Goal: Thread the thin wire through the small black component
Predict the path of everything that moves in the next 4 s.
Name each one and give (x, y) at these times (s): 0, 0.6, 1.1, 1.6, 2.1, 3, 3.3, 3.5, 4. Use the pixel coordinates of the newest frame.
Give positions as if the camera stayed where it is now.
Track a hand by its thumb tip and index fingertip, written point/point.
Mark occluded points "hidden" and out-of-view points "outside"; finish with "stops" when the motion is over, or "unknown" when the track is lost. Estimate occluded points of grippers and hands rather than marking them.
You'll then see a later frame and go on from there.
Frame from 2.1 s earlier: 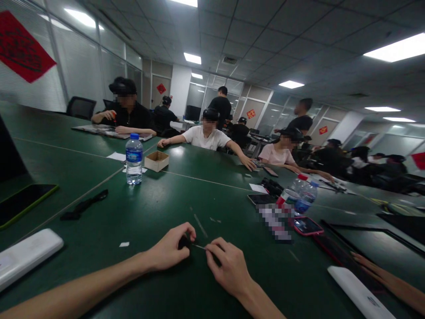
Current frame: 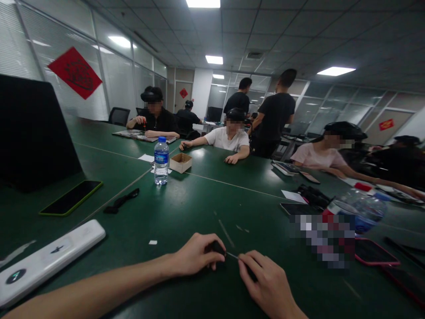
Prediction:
small black component: (216, 249) (215, 249) (215, 253) (214, 252) (219, 261) (214, 252) (214, 251) (215, 255) (218, 260)
left hand: (226, 258)/(226, 252) (225, 258)/(226, 251) (225, 262)/(225, 256) (227, 264)/(225, 256) (228, 276)/(228, 264) (223, 261)/(226, 250) (223, 258)/(226, 248) (222, 262)/(227, 253) (221, 264)/(228, 256)
right hand: (244, 261)/(238, 258) (243, 264)/(237, 261) (244, 266)/(238, 264) (244, 266)/(238, 265) (245, 265)/(239, 264) (244, 264)/(239, 262) (246, 264)/(239, 262) (246, 264)/(240, 263) (245, 265)/(244, 267)

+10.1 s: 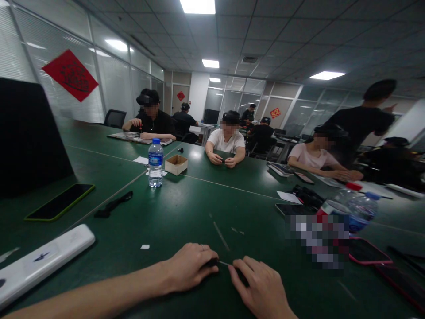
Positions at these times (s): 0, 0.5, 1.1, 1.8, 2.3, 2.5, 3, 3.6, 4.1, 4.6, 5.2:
small black component: (212, 263) (212, 263) (210, 263) (208, 256) (209, 260) (210, 261) (208, 255) (209, 257) (207, 257) (207, 259) (209, 263)

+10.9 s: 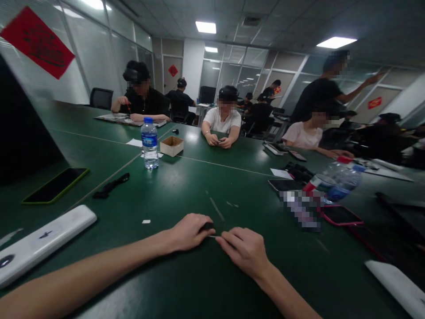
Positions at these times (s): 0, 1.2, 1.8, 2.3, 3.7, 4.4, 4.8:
thin metal wire tool with black handle: (214, 237) (221, 231) (222, 233) (213, 240) (222, 231) (221, 236) (222, 235)
left hand: (215, 232)/(214, 231) (214, 233)/(214, 230) (214, 236)/(214, 231) (214, 230)/(214, 229) (215, 234)/(214, 233) (216, 231)/(215, 227) (212, 226)/(216, 222)
right hand: (222, 240)/(223, 241) (228, 234)/(228, 233) (230, 235)/(229, 234) (217, 243)/(217, 243) (230, 234)/(228, 233) (227, 239)/(226, 239) (226, 238)/(226, 237)

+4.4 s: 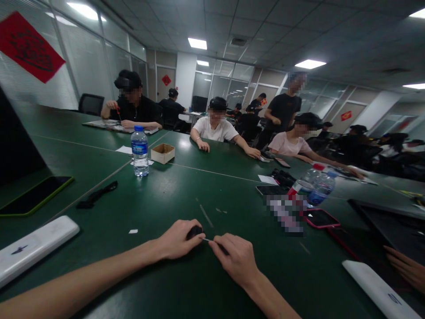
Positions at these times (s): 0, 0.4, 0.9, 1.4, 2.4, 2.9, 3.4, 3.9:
thin metal wire tool with black handle: (209, 240) (209, 240) (213, 233) (211, 236) (210, 239) (189, 271) (211, 234) (210, 235)
left hand: (204, 236)/(203, 233) (199, 231)/(204, 227) (201, 231)/(192, 224) (202, 236)/(199, 228) (202, 238)/(204, 234) (203, 230)/(203, 229) stops
right hand: (214, 243)/(213, 243) (213, 242)/(214, 241) (217, 237)/(217, 237) (215, 239)/(215, 238) (217, 240)/(217, 241) (200, 264)/(201, 264) (217, 238)/(214, 237) (217, 238)/(214, 238)

